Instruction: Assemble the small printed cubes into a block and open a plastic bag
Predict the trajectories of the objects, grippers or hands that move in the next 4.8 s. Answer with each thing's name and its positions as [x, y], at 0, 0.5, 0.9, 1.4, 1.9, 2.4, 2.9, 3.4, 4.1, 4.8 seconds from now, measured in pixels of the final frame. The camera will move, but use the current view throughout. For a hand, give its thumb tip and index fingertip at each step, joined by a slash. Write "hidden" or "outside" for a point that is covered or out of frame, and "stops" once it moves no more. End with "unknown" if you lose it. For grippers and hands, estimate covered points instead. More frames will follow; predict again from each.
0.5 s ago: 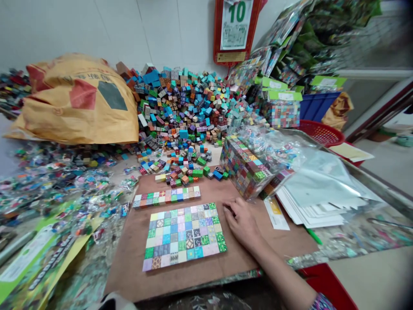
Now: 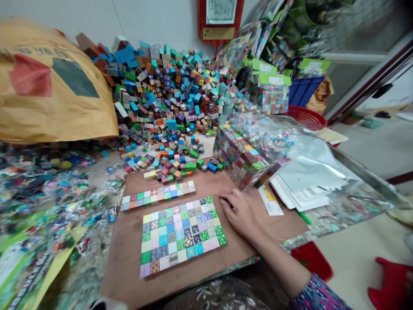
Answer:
green and grey cube cluster: [201, 164] [201, 164] [201, 164] [201, 164] [201, 164] [201, 164] [206, 173] [207, 172] [205, 172] [238, 210]
blue, black and green cube cluster: [214, 164] [214, 164] [207, 161] [211, 171] [215, 179] [215, 182] [215, 182] [215, 182] [217, 185] [220, 184]
right hand: [224, 201]/[218, 198] [225, 195]/[219, 189] [213, 169]/[207, 159] [213, 174]/[211, 171] [211, 185]/[214, 180] [215, 189]/[211, 180] [214, 188]/[211, 178] [215, 187]/[214, 181] [219, 190]/[217, 185] [238, 217]/[237, 199]

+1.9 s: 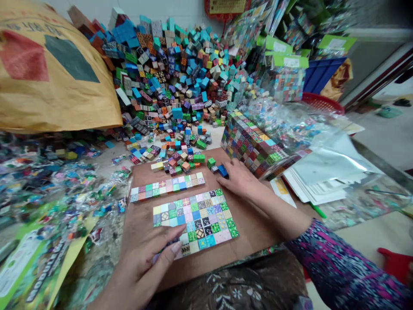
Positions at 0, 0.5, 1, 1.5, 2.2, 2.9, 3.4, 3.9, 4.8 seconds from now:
green and grey cube cluster: [212, 164] [212, 164] [216, 164] [216, 163] [215, 163] [251, 203] [254, 206] [251, 206] hidden
left hand: [175, 246]/[186, 227] [184, 221]/[193, 210] [211, 171]/[213, 165] [213, 169]/[213, 163] [212, 172]/[214, 163] [238, 211]/[248, 203] [239, 208]/[244, 201] [221, 179]/[219, 183] [218, 177]/[219, 175]
right hand: [219, 176]/[222, 172] [224, 181]/[219, 171] [223, 179]/[219, 169] [224, 179]/[222, 173] [228, 182]/[225, 177] [252, 210]/[250, 191] [263, 208]/[257, 199] [261, 206]/[253, 198] [235, 183]/[226, 177]

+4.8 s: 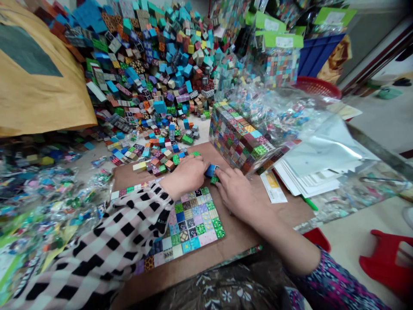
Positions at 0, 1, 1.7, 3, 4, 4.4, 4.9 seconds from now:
blue, black and green cube cluster: [212, 173] [215, 171] [213, 170] [214, 169] [214, 170] [221, 171] [221, 171]
single blue cube: [210, 170] [212, 171] [211, 171] [212, 171] [219, 179] [224, 184] [253, 217]
left hand: [205, 175]/[206, 173] [210, 170]/[205, 173] [209, 172]/[205, 175] [208, 174]/[210, 175] [201, 174]/[198, 176] [217, 187]/[216, 184] [234, 217]/[228, 203]
right hand: [221, 181]/[213, 175] [221, 184]/[214, 173] [224, 184]/[214, 171] [226, 184]/[214, 168] [224, 184]/[213, 173] [230, 189]/[220, 178] [260, 221]/[251, 214]

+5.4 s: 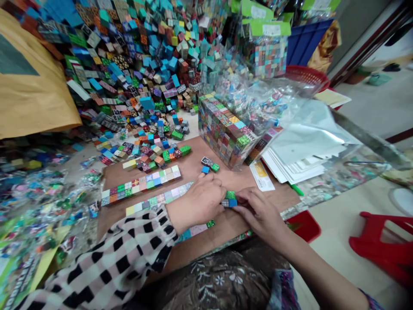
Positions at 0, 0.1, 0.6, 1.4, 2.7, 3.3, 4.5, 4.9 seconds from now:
blue, black and green cube cluster: [209, 165] [209, 165] [209, 165] [206, 165] [207, 169] [205, 169] [203, 170] [202, 171]
left hand: [222, 206]/[221, 199] [223, 207]/[222, 198] [200, 176]/[201, 169] [201, 168]/[205, 161] [198, 169]/[201, 170] [196, 169]/[202, 170] [161, 174]/[172, 161] [123, 202]/[132, 192]
right hand: [237, 205]/[233, 197] [236, 207]/[231, 194] [232, 194]/[226, 186] [219, 178]/[210, 170] [213, 175]/[212, 176] [212, 173]/[210, 172] [204, 175]/[206, 171] [202, 176]/[204, 172]

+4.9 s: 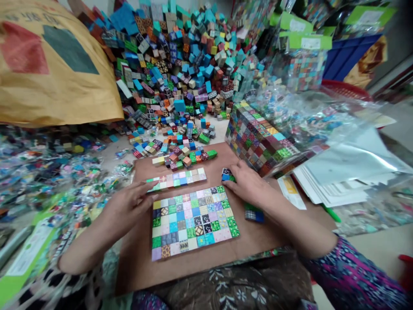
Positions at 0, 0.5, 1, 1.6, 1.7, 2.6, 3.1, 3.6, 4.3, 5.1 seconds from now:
blue, black and green cube cluster: [228, 176] [222, 174] [221, 173] [222, 173] [222, 173] [224, 174] [200, 177] [136, 175] [136, 181] [140, 178]
left hand: [156, 193]/[161, 186] [138, 195]/[142, 184] [131, 200]/[135, 190] [130, 200]/[135, 192] [129, 202]/[135, 194] [132, 209]/[136, 198] [129, 209]/[133, 194] [138, 205]/[135, 187] [142, 199]/[140, 189] [146, 193]/[152, 182]
right hand: [228, 181]/[229, 177] [222, 178]/[220, 174] [221, 178]/[217, 173] [220, 178]/[220, 171] [225, 178]/[222, 171] [225, 179]/[221, 174] [200, 185]/[190, 172] [140, 180]/[131, 176] [143, 180]/[134, 185] [159, 160]/[153, 161]

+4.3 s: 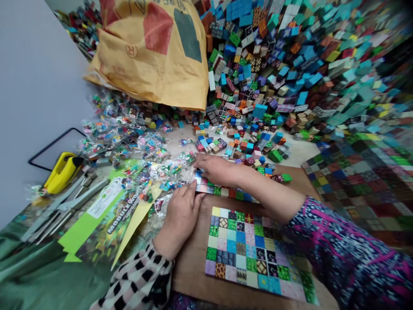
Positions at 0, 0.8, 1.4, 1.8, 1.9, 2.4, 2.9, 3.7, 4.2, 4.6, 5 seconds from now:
pale yellow and white cube pair: [223, 160] [223, 160] [221, 163] [218, 167] [217, 169] [215, 173] [219, 176] stops
small dark cube with grey top: hidden hidden hidden hidden hidden hidden [222, 160] [214, 166] [215, 168] stops
left hand: [201, 192]/[199, 181] [207, 188]/[212, 179] [212, 190]/[214, 179] [212, 190]/[214, 179] [212, 190]/[214, 179] [211, 190]/[212, 178] [212, 190]/[214, 179] [211, 190]/[214, 179] [215, 189]/[217, 176] [223, 189]/[220, 174] [221, 189]/[218, 174]
right hand: [204, 173]/[194, 174] [224, 159]/[216, 157] [228, 166]/[222, 164] [227, 169]/[218, 167] [226, 170]/[217, 168] [220, 173]/[217, 175] [229, 160]/[219, 158] [219, 166]/[213, 169] [230, 173]/[230, 172] [229, 173]/[230, 177] [227, 169]/[221, 170]

